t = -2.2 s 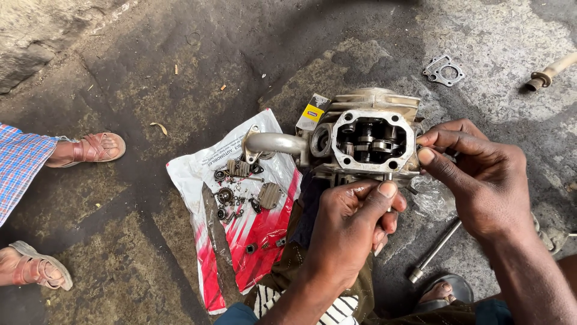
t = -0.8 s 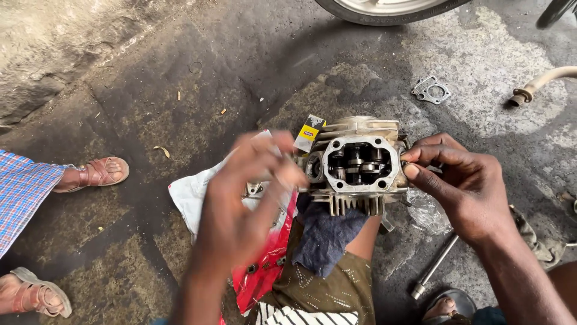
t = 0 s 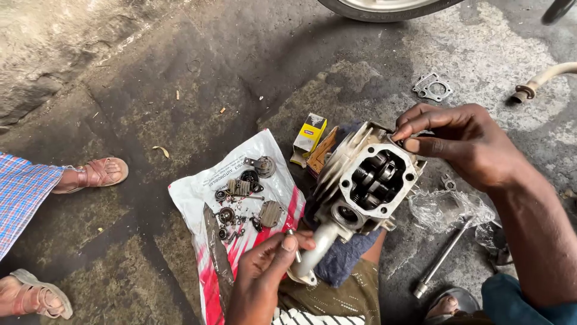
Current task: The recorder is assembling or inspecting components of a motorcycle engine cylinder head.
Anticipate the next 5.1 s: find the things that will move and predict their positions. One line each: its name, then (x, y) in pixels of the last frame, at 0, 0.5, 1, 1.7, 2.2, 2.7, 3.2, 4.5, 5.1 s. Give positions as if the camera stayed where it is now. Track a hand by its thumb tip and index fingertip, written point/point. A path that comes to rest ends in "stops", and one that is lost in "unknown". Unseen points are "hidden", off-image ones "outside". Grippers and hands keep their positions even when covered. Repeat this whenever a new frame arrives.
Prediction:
aluminium cylinder head with intake pipe: (371, 179) (362, 175) (360, 171) (358, 176) (366, 172) (370, 173) (381, 177) (407, 176) (405, 171)
short steel rocker shaft pin: (294, 246) (317, 205) (326, 202) (392, 207) (404, 188) (410, 184) (419, 187) (454, 197) (467, 199)
left hand: (288, 239)/(310, 248) (315, 207)/(339, 202) (320, 197)/(342, 189) (338, 206)/(328, 170) (380, 207)/(337, 165) (381, 183)/(378, 119) (402, 195)/(431, 161) (447, 198)/(452, 189) (447, 198)/(449, 190)
right hand: (410, 154)/(402, 140) (416, 149)/(408, 140) (342, 238)/(354, 210) (384, 225)/(379, 205) (418, 201)/(404, 191) (421, 198)/(417, 187) (429, 201)/(424, 197) (477, 211)/(465, 203) (428, 260)/(449, 264)

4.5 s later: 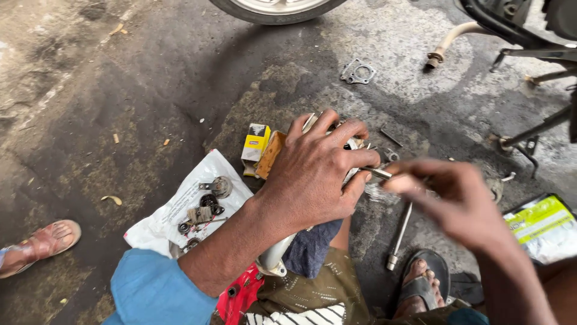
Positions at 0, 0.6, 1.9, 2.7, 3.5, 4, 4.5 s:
aluminium cylinder head with intake pipe: (329, 167) (327, 162) (338, 178) (351, 181) stops
short steel rocker shaft pin: (380, 173) (383, 173) (389, 171) (392, 172) (388, 173) stops
T-handle socket wrench: (403, 226) (410, 213) (529, 203) (453, 249) (426, 243) (408, 239) (455, 251)
left hand: (366, 177)/(369, 168) (367, 176)/(368, 169) (369, 176)/(374, 170) (371, 175)/(379, 167) (369, 175)/(379, 165) (369, 175)/(379, 163) (367, 173)/(378, 160)
right hand: (400, 180)/(392, 176) (397, 234)/(415, 232) (531, 221)/(502, 220) (413, 311)/(394, 298) (409, 302)/(389, 294) (407, 300)/(388, 292) (416, 305)/(395, 297)

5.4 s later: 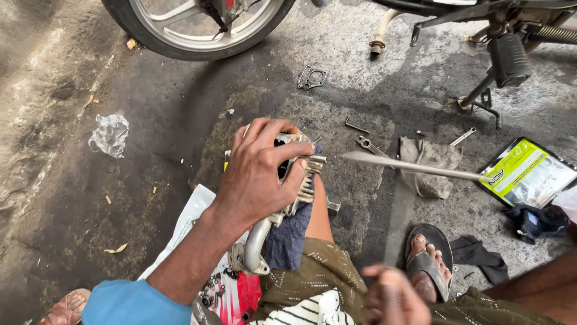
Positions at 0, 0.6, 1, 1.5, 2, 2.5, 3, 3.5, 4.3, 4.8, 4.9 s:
T-handle socket wrench: (397, 221) (393, 218) (393, 219) (374, 218) (414, 225) (406, 217) (395, 214) (429, 212) (384, 213) (396, 216) (381, 216)
left hand: (297, 166)/(306, 153) (295, 167)/(305, 153) (293, 165)/(302, 153) (293, 163)/(300, 151) (293, 165)/(301, 152) (293, 165)/(303, 148) (297, 183)/(313, 127) (307, 208)/(297, 123) stops
right hand: (385, 276)/(367, 277) (385, 272)/(368, 272) (386, 272)/(370, 272) (382, 271)/(366, 272) (392, 272)/(373, 273) (391, 271)/(373, 272) (394, 268)/(373, 270) (402, 265)/(384, 268) (391, 266)/(375, 270) (395, 275)/(381, 279) (388, 272)/(374, 275)

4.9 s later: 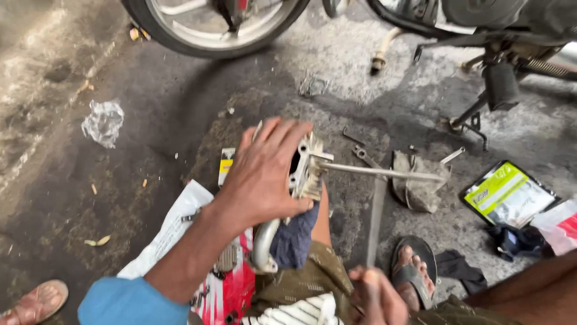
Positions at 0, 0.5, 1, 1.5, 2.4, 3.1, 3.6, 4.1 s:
aluminium cylinder head with intake pipe: (300, 167) (300, 167) (298, 169) (296, 169) (297, 173) (297, 172) (287, 170) (289, 167)
short steel rocker shaft pin: (322, 155) (325, 154) (320, 156) (318, 157) (316, 160) (328, 156) (319, 146) (321, 144)
T-handle socket wrench: (375, 221) (391, 220) (445, 222) (402, 223) (391, 224) (345, 173) (349, 158) (354, 150)
left hand: (308, 204)/(307, 124) (308, 202)/(307, 125) (304, 199)/(302, 123) (305, 198)/(304, 124) (306, 204)/(302, 129) (305, 214)/(298, 112) (280, 175)/(278, 130) (284, 174)/(277, 130)
right hand: (379, 276)/(365, 279) (418, 278)/(401, 279) (396, 272)/(380, 272) (392, 266)/(375, 269) (387, 277)/(371, 275) (311, 233)/(323, 212) (305, 217)/(321, 205) (313, 219)/(327, 200)

